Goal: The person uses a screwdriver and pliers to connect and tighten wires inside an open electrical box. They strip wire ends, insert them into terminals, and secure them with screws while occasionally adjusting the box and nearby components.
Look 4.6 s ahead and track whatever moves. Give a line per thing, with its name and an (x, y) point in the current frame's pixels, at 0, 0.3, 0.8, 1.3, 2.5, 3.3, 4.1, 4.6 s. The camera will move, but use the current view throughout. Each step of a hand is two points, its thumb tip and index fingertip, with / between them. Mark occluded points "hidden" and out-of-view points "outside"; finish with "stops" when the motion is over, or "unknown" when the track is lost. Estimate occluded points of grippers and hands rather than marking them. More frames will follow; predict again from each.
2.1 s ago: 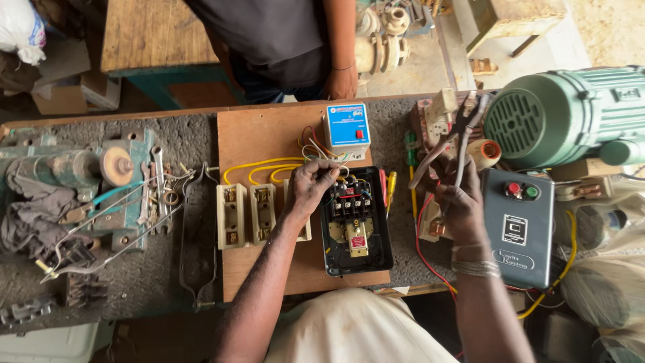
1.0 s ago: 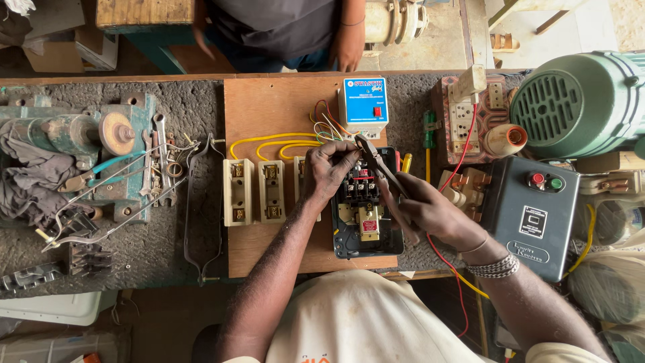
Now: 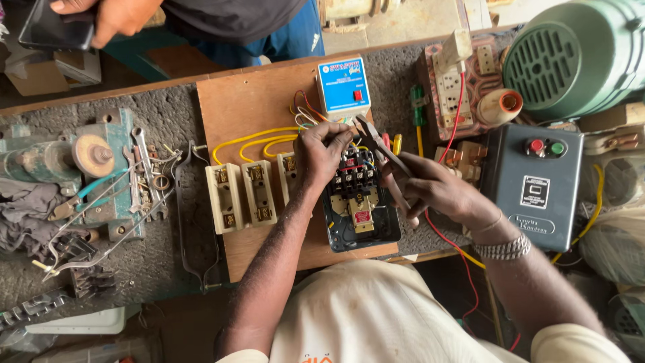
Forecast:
metal pliers: (385, 161) (379, 153) (372, 145) (381, 130) (383, 147) (382, 147) (374, 137) (381, 120)
left hand: (350, 132)/(347, 129) (353, 134)/(348, 132) (369, 137)/(348, 132) (359, 136)/(328, 150) (360, 131)/(355, 128) (358, 137)/(356, 133) (357, 123)/(350, 129) (349, 125)/(329, 143)
right hand: (403, 182)/(386, 163) (398, 182)/(382, 175) (393, 182)/(389, 174) (385, 165)/(379, 166) (402, 177)/(386, 163) (404, 181)/(392, 169) (395, 171)/(388, 158) (384, 154)/(375, 148)

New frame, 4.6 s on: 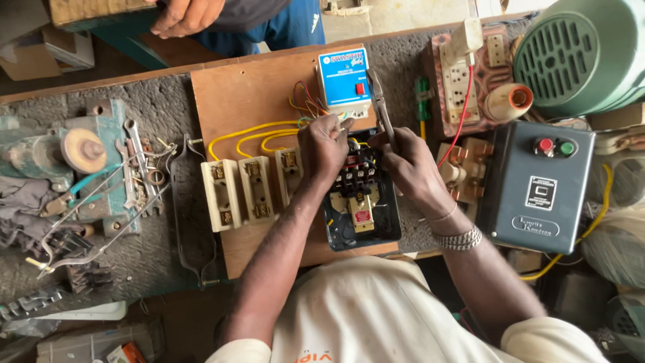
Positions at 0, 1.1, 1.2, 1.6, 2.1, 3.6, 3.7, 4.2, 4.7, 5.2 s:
metal pliers: (384, 116) (425, 137) stops
thin white wires: (343, 129) (399, 151) (401, 161) (402, 177) (392, 181) (390, 190) (390, 187) (385, 189) (385, 185) (388, 192)
left hand: (350, 119)/(329, 136) (400, 153)/(397, 153) (400, 161)/(397, 160) (409, 183)/(405, 176) (404, 180)/(399, 175) (403, 186)/(399, 182) (402, 183)/(398, 179) (401, 185)/(394, 181) (396, 180)/(391, 176) (403, 189)/(399, 185)
right hand: (386, 150)/(376, 144) (416, 165)/(421, 137) (416, 177)/(428, 149) (420, 182)/(427, 179) (408, 197)/(428, 172) (409, 183)/(402, 195) (413, 181)/(401, 196) (404, 182)/(402, 190) (409, 184)/(415, 174) (409, 184)/(422, 179)

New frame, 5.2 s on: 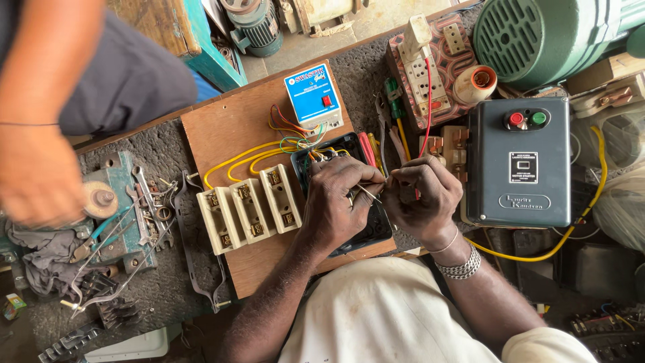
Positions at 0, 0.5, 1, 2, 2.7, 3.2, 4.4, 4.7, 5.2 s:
right hand: (391, 180)/(400, 172) (398, 181)/(390, 179) (402, 174)/(393, 169) (398, 174)/(401, 170) (397, 180)/(389, 197) (391, 179)/(390, 186) (389, 194)/(394, 185) (388, 201)/(381, 185) (383, 196)/(386, 187)

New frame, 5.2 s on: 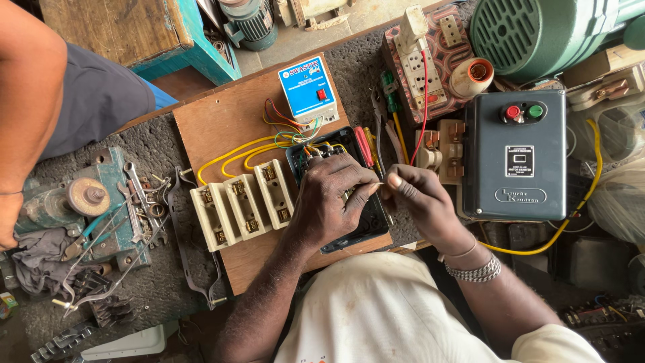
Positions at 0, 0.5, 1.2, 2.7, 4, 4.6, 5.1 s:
yellow screwdriver: (384, 204) (384, 204) (384, 204) (384, 204) (384, 204) (379, 182) (349, 196)
thin white wires: (373, 183) (372, 181) (377, 184) (375, 187) (308, 146) (346, 160) (346, 158)
left hand: (377, 184)/(372, 183) (374, 183)/(371, 180) (380, 187)/(379, 185) (376, 188)/(373, 185) (328, 138)/(323, 139) (341, 157)/(344, 155) (339, 158)/(346, 156)
right hand: (379, 191)/(383, 182) (385, 182)/(388, 175) (393, 179)/(395, 175) (390, 187)/(388, 184) (377, 142)/(376, 129) (403, 179)/(413, 171) (372, 204)/(376, 197)

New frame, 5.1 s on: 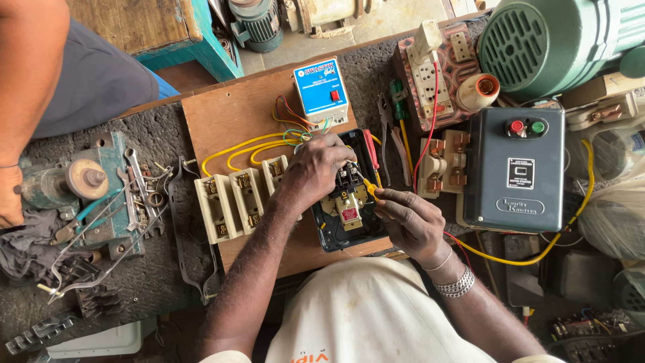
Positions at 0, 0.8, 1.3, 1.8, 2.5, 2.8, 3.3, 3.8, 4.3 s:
yellow screwdriver: (371, 189) (367, 194) (429, 155) hidden hidden hidden hidden hidden hidden
thin white wires: (350, 161) (351, 163) (363, 159) (390, 156) (315, 176) stops
left hand: (344, 160)/(350, 159) (349, 163)/(353, 158) (355, 159)/(362, 152) (386, 163)/(386, 155) (372, 221)/(361, 210) (332, 278)/(319, 282) (360, 243)/(361, 237) (352, 243)/(350, 237) (354, 226)/(360, 212)
right hand: (375, 206)/(380, 200) (364, 208)/(369, 192) (424, 166)/(440, 144) (402, 152)/(400, 122) (394, 156)/(384, 128) (397, 151)/(384, 126) (382, 140)/(382, 113) (372, 140)/(371, 131) (352, 145)/(352, 132)

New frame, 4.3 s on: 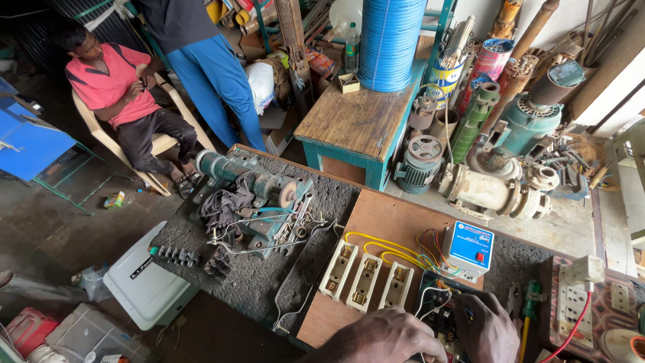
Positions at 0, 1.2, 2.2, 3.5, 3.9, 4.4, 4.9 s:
yellow screwdriver: hidden outside outside (513, 349) (518, 354) (499, 356) (482, 345)
thin white wires: (433, 300) (428, 295) (447, 283) (459, 304) (460, 304) (459, 309) (471, 312)
left hand: outside (397, 303)/(418, 306) (436, 291)/(429, 285) (446, 312)/(442, 308) (446, 311)/(443, 306) (456, 321)/(452, 311) (480, 331)/(477, 321)
right hand: (453, 304)/(459, 293) (486, 340)/(487, 321) (473, 353)/(480, 338) (521, 356)/(544, 342) (533, 359)/(543, 334) (502, 353)/(499, 325) (478, 351)/(488, 337)

